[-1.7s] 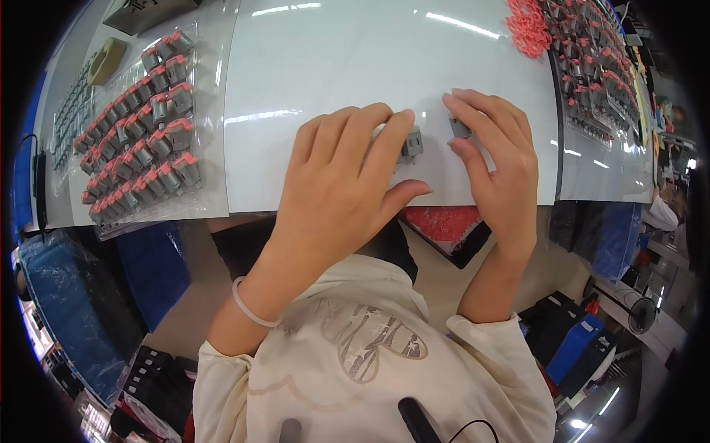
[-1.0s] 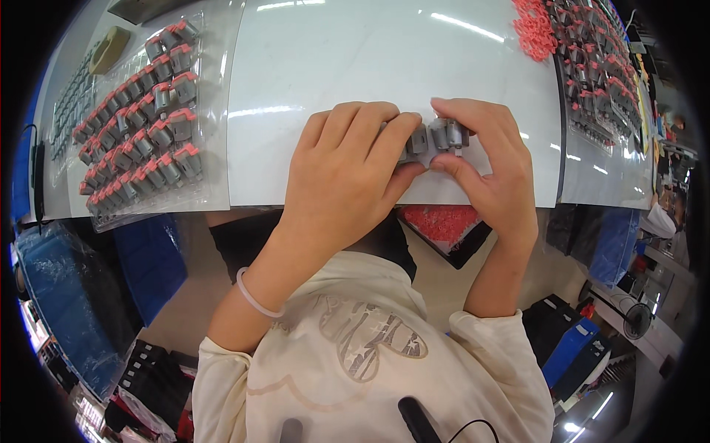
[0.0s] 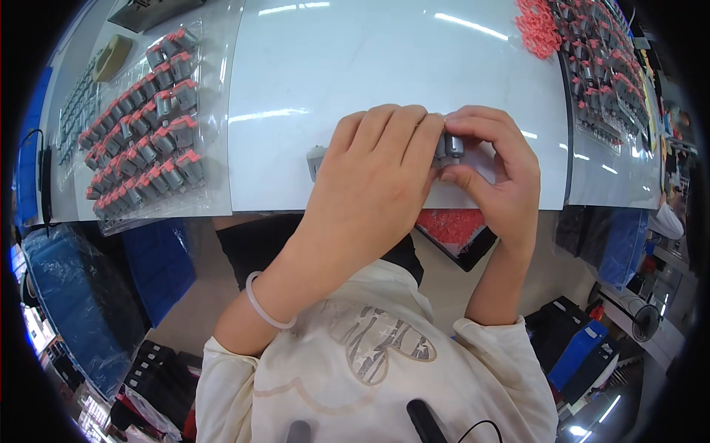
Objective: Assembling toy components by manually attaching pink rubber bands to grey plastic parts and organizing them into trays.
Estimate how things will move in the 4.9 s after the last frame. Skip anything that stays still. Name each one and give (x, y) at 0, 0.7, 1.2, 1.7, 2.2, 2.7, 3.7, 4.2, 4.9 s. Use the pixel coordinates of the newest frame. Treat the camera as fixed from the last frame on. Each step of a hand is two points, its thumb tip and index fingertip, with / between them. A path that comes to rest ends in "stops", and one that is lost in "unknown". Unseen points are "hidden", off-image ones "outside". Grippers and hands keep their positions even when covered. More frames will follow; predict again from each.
small grey toy motor: (316, 162) (316, 162) (316, 162) (320, 157) (321, 159) (290, 200) (303, 252) (299, 261) (223, 235)
pink band clip: hidden hidden hidden hidden hidden (368, 167) (325, 246) (318, 256) (241, 228)
left hand: (423, 173)/(439, 122) (425, 167)/(423, 128) (418, 181)/(423, 122) (342, 184)/(314, 136) (332, 173)/(310, 140) (289, 228)/(280, 150) (316, 264)/(305, 222) (322, 276)/(297, 235) (246, 250)/(197, 189)
right hand: (447, 172)/(456, 128) (459, 159)/(463, 125) (493, 138)/(492, 96) (486, 3)/outside (390, 177)/(343, 162) (371, 182)/(355, 173) (316, 281)/(320, 234) (321, 282)/(308, 248) (228, 283)/(209, 213)

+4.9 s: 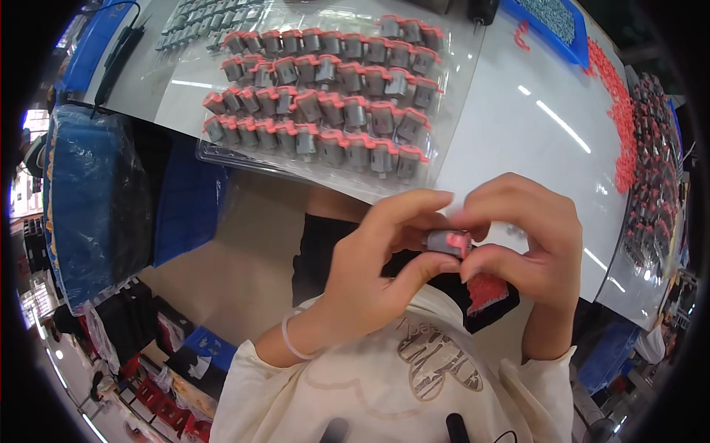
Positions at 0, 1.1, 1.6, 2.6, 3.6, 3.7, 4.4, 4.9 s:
small grey toy motor: (444, 243) (370, 23) stops
small grey toy motor: (517, 212) (517, 212) (512, 213) (487, 193) (480, 267) (480, 270) (478, 292) (442, 239)
pink band clip: (458, 243) (369, 14) stops
pink band clip: hidden hidden (524, 53) hidden (487, 258) (487, 266) (487, 289) (458, 239)
left hand: (452, 262)/(446, 193) (442, 257)/(469, 242) (502, 232)/(522, 200) (485, 207)/(501, 179) (475, 279)/(484, 247) (480, 283)/(487, 247) (480, 305)/(493, 274) (427, 264)/(421, 192)
right hand: (454, 288)/(462, 223) (420, 13)/(407, 0) (536, 65)/(526, 52) (531, 238)/(521, 223) (486, 279)/(506, 262) (480, 293)/(502, 265) (475, 317)/(498, 292) (449, 267)/(454, 217)

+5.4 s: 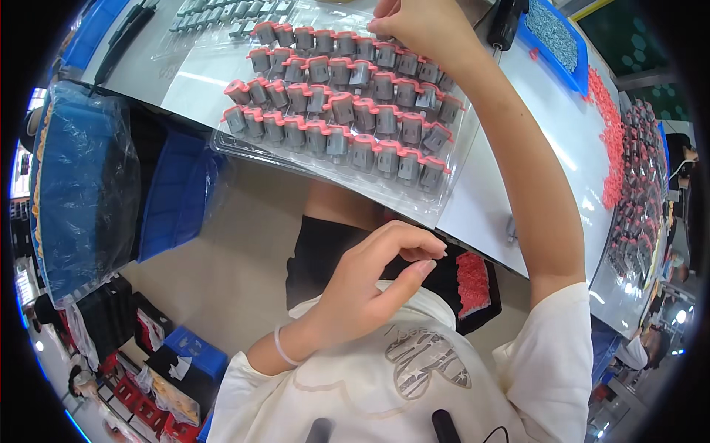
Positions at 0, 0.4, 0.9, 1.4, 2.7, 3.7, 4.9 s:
small grey toy motor: (513, 228) (513, 228) (514, 228) (508, 228) (500, 263) (512, 281) hidden
pink band clip: (430, 99) (388, 22) stops
pink band clip: (534, 53) (534, 53) (549, 106) (557, 177) (516, 261) (525, 285) hidden
left hand: (423, 268)/(436, 246) (463, 270)/(480, 260) (501, 245)/(526, 210) (502, 239)/(518, 211) (502, 274)/(510, 242) (512, 295)/(526, 228) (438, 255)/(457, 240)
right hand: (380, 22)/(389, 19) (413, 27)/(419, 29) (541, 74)/(529, 58) (564, 201)/(560, 183) (510, 270)/(525, 257) (514, 305)/(533, 278) (356, 27)/(366, 17)

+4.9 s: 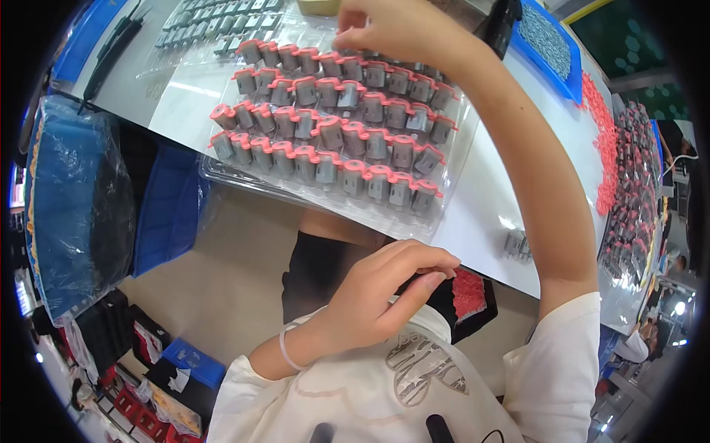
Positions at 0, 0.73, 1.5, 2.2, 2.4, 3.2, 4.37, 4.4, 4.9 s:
small grey toy motor: (513, 243) (513, 243) (517, 241) (483, 275) (459, 271) (459, 280) (491, 299) (490, 299) (490, 307)
pink band clip: hidden hidden hidden hidden hidden (589, 135) (506, 317) (506, 311) (500, 308)
left hand: (432, 279)/(451, 263) (441, 283)/(457, 276) (505, 261)/(526, 231) (481, 283)/(480, 253) (464, 283)/(451, 251) (462, 291)/(452, 260) (483, 308)/(490, 278) (483, 309)/(490, 278) (494, 318)/(483, 250)
right hand: (347, 42)/(357, 31) (362, 32)/(350, 28) (524, 262)/(534, 236) (589, 126)/(589, 110) (574, 105)/(577, 99) (590, 134)/(585, 134) (508, 302)/(505, 300) (507, 299)/(504, 297) (489, 333)/(498, 295)

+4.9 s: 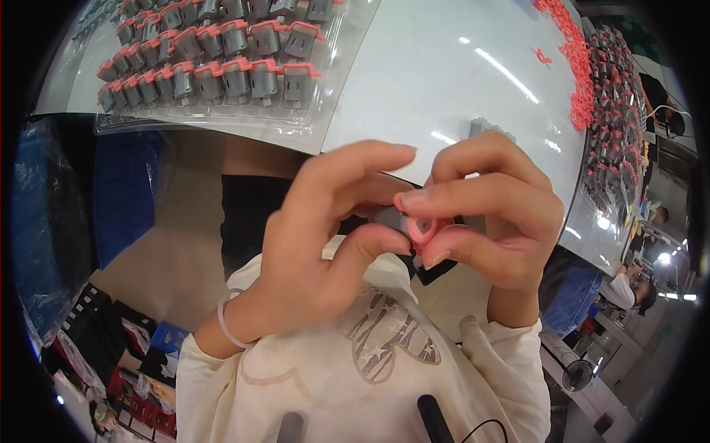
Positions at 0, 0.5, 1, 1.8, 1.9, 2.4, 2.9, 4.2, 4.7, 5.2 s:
small grey toy motor: (399, 221) (399, 231) (392, 228) (266, 139) outside outside outside stops
small grey toy motor: (479, 128) (479, 128) (479, 128) (479, 128) (479, 128) (479, 128) (479, 128) (412, 143) (374, 199) (415, 205)
pink band clip: (417, 223) (419, 240) (414, 238) (262, 125) outside outside outside stops
pink band clip: (543, 56) (543, 56) (543, 56) (543, 56) (543, 56) (543, 56) (543, 56) (543, 56) (523, 137) (483, 205)
left hand: (417, 243)/(384, 137) (434, 249)/(406, 159) (420, 240)/(384, 161) (292, 234)/(253, 125) (269, 228)/(238, 139) (268, 215)/(275, 181) (315, 223)/(327, 195) (407, 171)/(402, 96) (366, 221)/(372, 168) (413, 221)/(403, 173)
right hand: (413, 268)/(417, 203) (408, 272)/(414, 235) (403, 268)/(409, 226) (324, 134)/(279, 100) outside outside outside (529, 106)/(532, 70) (519, 165)/(527, 143) (472, 211)/(494, 200)

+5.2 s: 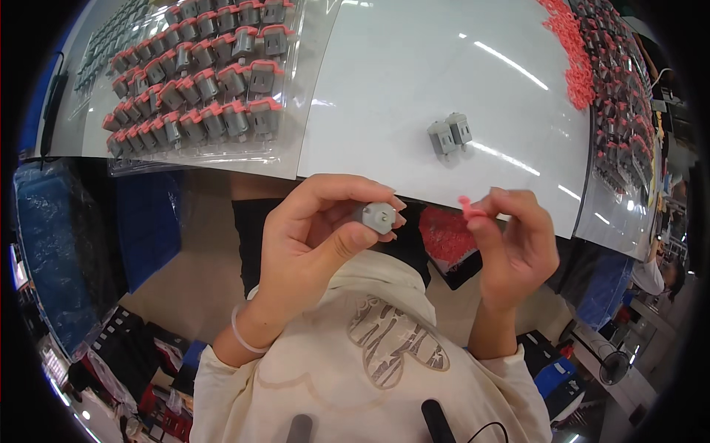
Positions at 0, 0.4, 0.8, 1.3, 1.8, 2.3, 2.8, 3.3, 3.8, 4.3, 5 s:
small grey toy motor: (378, 218) (369, 235) (378, 242) (388, 253) (364, 217) (199, 197) (167, 12) (160, 25) (160, 25) (160, 25) hidden
small grey toy motor: (442, 137) (442, 137) (442, 137) (442, 137) (442, 137) (442, 137) (442, 137) (442, 137) (449, 136) (464, 145) (314, 235)
small grey toy motor: (458, 128) (458, 128) (458, 128) (458, 128) (458, 128) (458, 128) (458, 128) (458, 128) (462, 141) (481, 135) (486, 140)
pink band clip: (470, 208) (378, 232) (392, 241) (402, 248) (380, 212) (198, 181) (163, 67) (159, 17) (159, 17) (159, 17) hidden
left hand: (374, 235)/(373, 187) (372, 252)/(366, 205) (379, 261)/(379, 213) (391, 259)/(393, 228) (374, 237)/(343, 183) (205, 213)/(202, 167) (217, 253)/(220, 220) (258, 256)/(267, 231) (442, 173)/(448, 117) (444, 168)/(452, 145) (311, 254)/(315, 184)
right hand: (460, 216)/(483, 201) (375, 267)/(388, 214) (386, 282)/(406, 232) (399, 260)/(412, 243) (365, 255)/(377, 191) (208, 198)/(191, 151) (164, 14)/outside outside (468, 165)/(467, 125) (468, 161)/(468, 126) (544, 29)/(542, 24)

